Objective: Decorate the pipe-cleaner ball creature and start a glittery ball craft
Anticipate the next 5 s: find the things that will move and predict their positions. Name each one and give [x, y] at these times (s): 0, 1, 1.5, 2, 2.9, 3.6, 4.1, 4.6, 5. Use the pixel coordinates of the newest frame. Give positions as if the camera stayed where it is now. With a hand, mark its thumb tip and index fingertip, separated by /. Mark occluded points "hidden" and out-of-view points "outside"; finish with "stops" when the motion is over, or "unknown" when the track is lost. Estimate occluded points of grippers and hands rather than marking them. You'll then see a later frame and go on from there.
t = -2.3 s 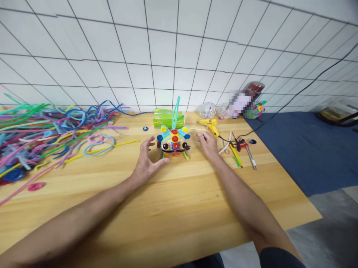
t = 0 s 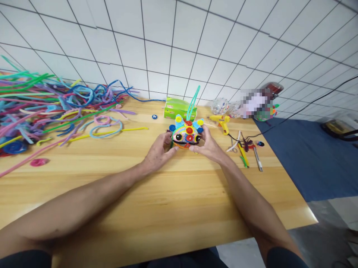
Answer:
left hand: [178, 147]/[174, 136] [182, 144]/[171, 127] [185, 143]/[173, 125] [184, 142]/[173, 126] [186, 147]/[173, 122] unknown
right hand: [187, 148]/[195, 122] [186, 144]/[199, 119] [186, 145]/[198, 119] [186, 144]/[197, 119] [200, 133]/[197, 121] [182, 104]/[182, 113] [189, 99]/[195, 107] [186, 98]/[194, 106] [184, 91]/[188, 102]

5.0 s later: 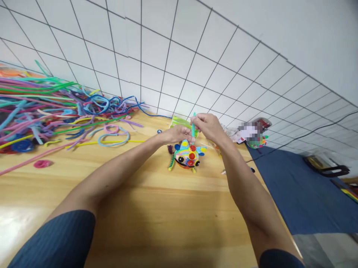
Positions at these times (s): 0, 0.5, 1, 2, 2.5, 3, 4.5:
colorful pipe-cleaner ball creature: [188, 156] [187, 155] [187, 153] [188, 154] [199, 143] [235, 112] [208, 129]
green tissue pack: [180, 123] [180, 123] [180, 123] [180, 123] [183, 128] [182, 129] [169, 121]
left hand: [197, 142]/[190, 142] [197, 142]/[190, 143] [198, 135]/[190, 137] [193, 120]/[187, 130] [180, 121]/[180, 124] [178, 132]/[180, 130] [202, 134]/[202, 113]
right hand: [192, 118]/[194, 127] [189, 120]/[188, 125] [189, 113]/[187, 120] [190, 131]/[196, 136] [213, 125]/[213, 132] [261, 89]/[258, 92] [227, 125]/[230, 123]

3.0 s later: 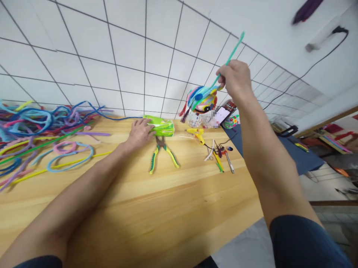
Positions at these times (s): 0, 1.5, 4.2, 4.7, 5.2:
colorful pipe-cleaner ball creature: [202, 100] [182, 121] [199, 117] stops
green tissue pack: [159, 127] [148, 123] stops
left hand: [154, 131]/[156, 128] [179, 128]/[174, 106] [201, 121]/[195, 118] unknown
right hand: [220, 72]/[218, 75] [202, 113]/[204, 110] [208, 127]/[217, 120] [206, 125]/[214, 118] [220, 137]/[224, 129]

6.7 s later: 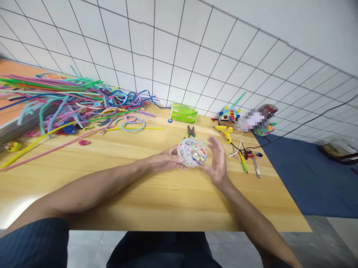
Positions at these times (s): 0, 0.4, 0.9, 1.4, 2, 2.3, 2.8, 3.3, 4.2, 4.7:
clear glittery ball: [192, 153] [191, 153] [187, 152] [186, 155] [192, 156] [191, 152] [187, 147] [187, 148] stops
left hand: [183, 162]/[192, 149] [182, 152]/[187, 148] [185, 158]/[186, 141] [181, 142]/[179, 148] [189, 158]/[183, 140] [189, 158]/[184, 142] [184, 152]/[180, 140] [189, 162]/[178, 140] [186, 158]/[181, 140] [185, 159]/[183, 143]
right hand: [200, 168]/[210, 140] [203, 160]/[205, 145] [195, 162]/[203, 146] [190, 165]/[199, 145] [188, 166]/[198, 152] [192, 163]/[199, 147] [196, 154]/[194, 151] [198, 157]/[192, 147] [202, 149]/[200, 142] [203, 150]/[199, 145]

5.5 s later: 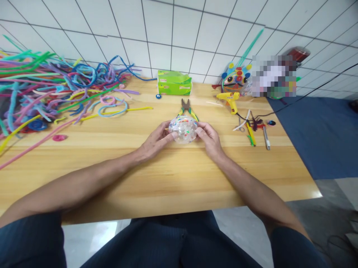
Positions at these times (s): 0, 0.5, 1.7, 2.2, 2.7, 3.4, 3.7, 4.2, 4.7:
clear glittery ball: [183, 129] [185, 130] [182, 129] [187, 126] [188, 123] [185, 122] stops
green and yellow pliers: [186, 109] [186, 109] [186, 109] [186, 109] [186, 108] [178, 110] [180, 109] stops
left hand: [177, 134]/[178, 123] [178, 144]/[177, 120] [180, 146]/[175, 116] [187, 138]/[182, 116] [187, 132]/[184, 113] [183, 130]/[179, 111] [183, 130]/[181, 110] [184, 131]/[182, 110] [187, 135]/[184, 111]
right hand: [197, 128]/[193, 125] [196, 137]/[196, 123] [189, 141]/[194, 128] [193, 137]/[197, 120] [199, 129]/[194, 121] [193, 133]/[192, 132] [192, 133]/[191, 127] [219, 116]/[222, 113] [225, 105]/[231, 103]

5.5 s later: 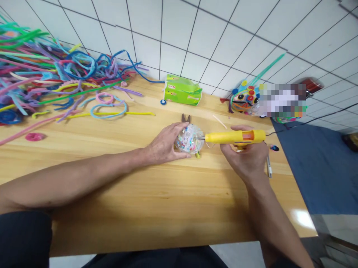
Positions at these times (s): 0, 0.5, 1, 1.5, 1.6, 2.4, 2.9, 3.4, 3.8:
yellow hot glue gun: [236, 138] [231, 137] [226, 138] [226, 139] [227, 138] [226, 139] [226, 138] [227, 137] [229, 135]
right hand: [222, 140]/[227, 131] [225, 142]/[224, 131] [222, 143]/[221, 136] [222, 143]/[222, 135] [223, 143]/[222, 133] [221, 143]/[221, 133] [221, 142]/[221, 133] stops

